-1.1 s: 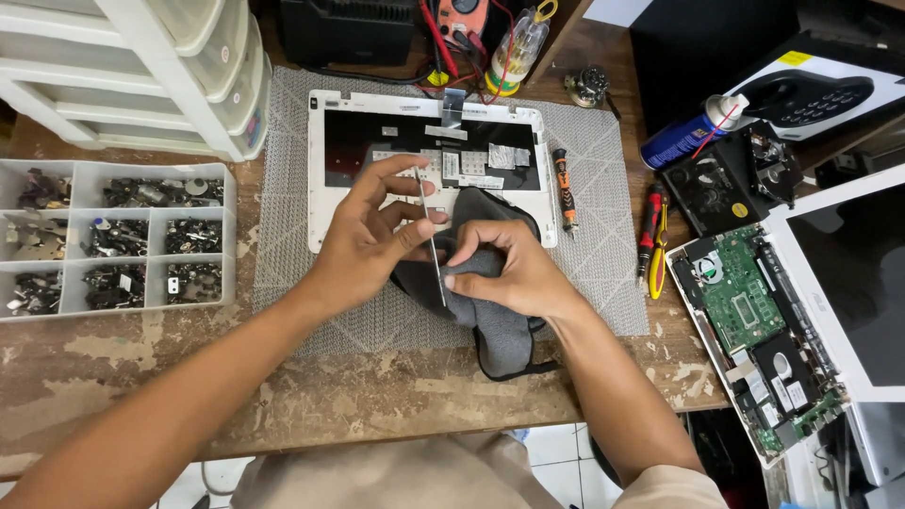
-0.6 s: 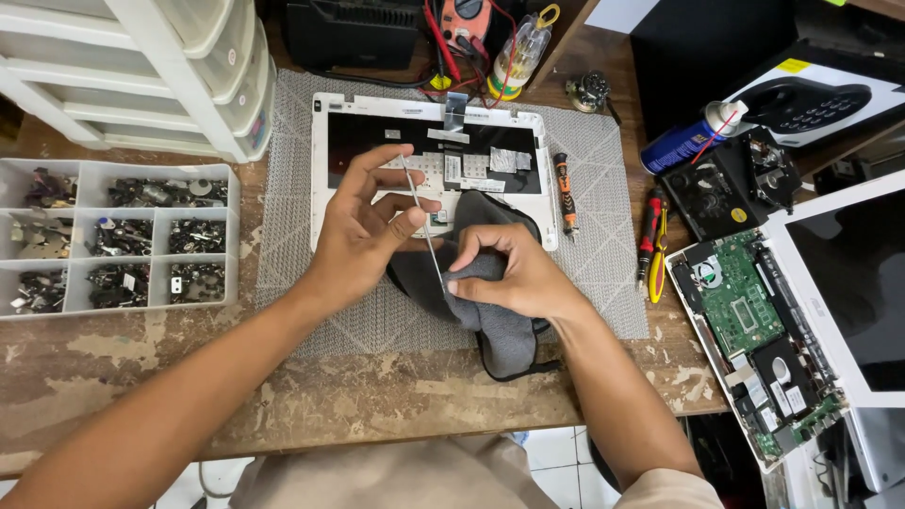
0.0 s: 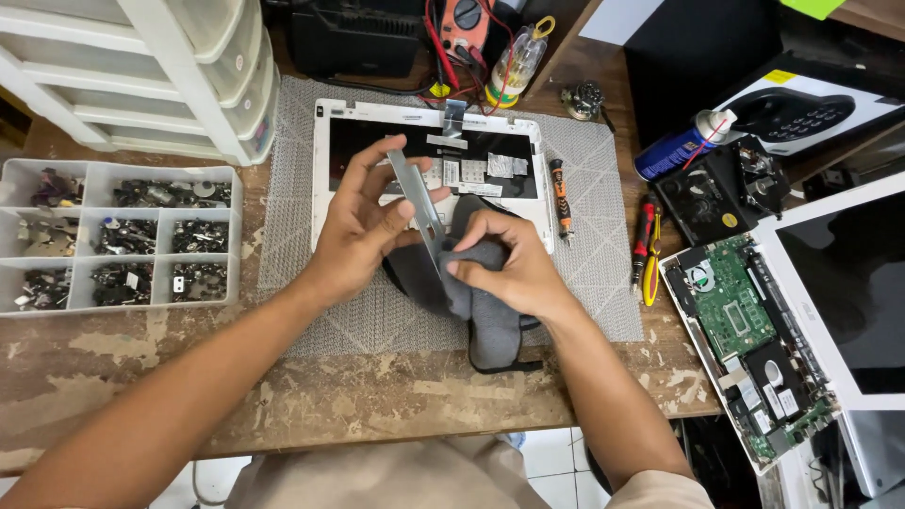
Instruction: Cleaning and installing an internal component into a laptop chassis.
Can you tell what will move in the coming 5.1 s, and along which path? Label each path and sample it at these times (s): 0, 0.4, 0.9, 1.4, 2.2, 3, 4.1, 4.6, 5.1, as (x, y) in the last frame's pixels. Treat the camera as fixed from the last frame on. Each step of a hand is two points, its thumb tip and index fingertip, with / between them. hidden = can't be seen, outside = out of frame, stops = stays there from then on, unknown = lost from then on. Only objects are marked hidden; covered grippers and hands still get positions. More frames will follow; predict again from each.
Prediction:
silver metal bracket plate: (420, 221) (427, 224) (418, 214) (437, 239) (456, 269) (446, 257) (438, 242) (444, 250) (419, 259)
left hand: (410, 203)/(398, 136) (420, 216)/(412, 152) (407, 202)/(392, 139) (434, 235)/(432, 166) (455, 267)/(461, 197) (448, 263)/(451, 190) (433, 233)/(431, 163) (440, 239)/(449, 180) (425, 227)/(456, 215)
right hand: (452, 268)/(455, 254) (454, 255)/(456, 240) (449, 271)/(451, 260) (451, 249)/(452, 238) (466, 243)/(472, 233) (460, 244)/(464, 232) (444, 257)/(451, 247) (451, 245)/(461, 238) (447, 251)/(457, 247)

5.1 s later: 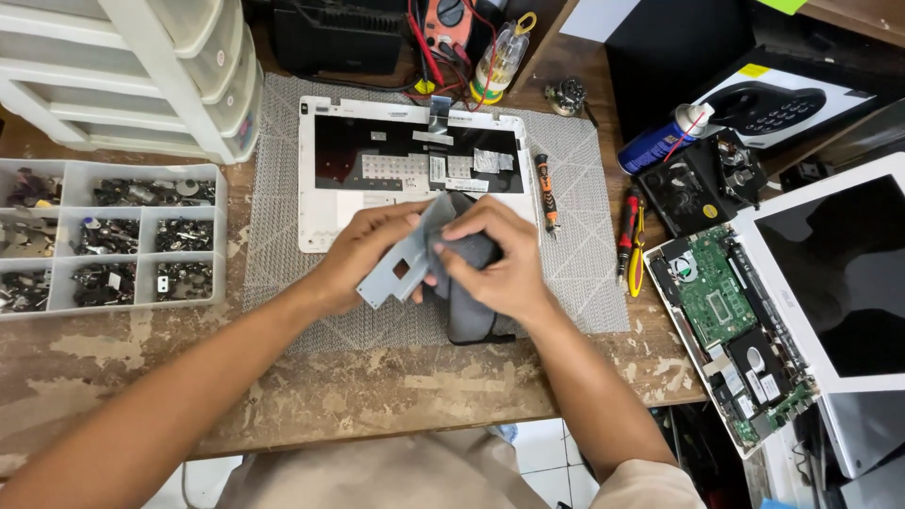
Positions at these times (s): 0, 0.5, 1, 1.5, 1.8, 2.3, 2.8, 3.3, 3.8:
silver metal bracket plate: (407, 254) (408, 262) (409, 255) (415, 238) (415, 233) (414, 228) stops
left hand: (413, 222)/(444, 210) (419, 240)/(445, 229) (417, 229)/(449, 210) (404, 223)/(433, 188) (397, 217)/(421, 179) (384, 206)/(405, 175) (405, 204)/(416, 220) (410, 203)/(424, 222) (409, 205)/(422, 216)
right hand: (435, 246)/(444, 241) (458, 218)/(461, 212) (436, 256)/(432, 252) (421, 278)/(414, 278) (429, 288)/(421, 291) (437, 272)/(445, 267) (420, 250)/(423, 247) (472, 207)/(477, 203) (451, 215)/(449, 215)

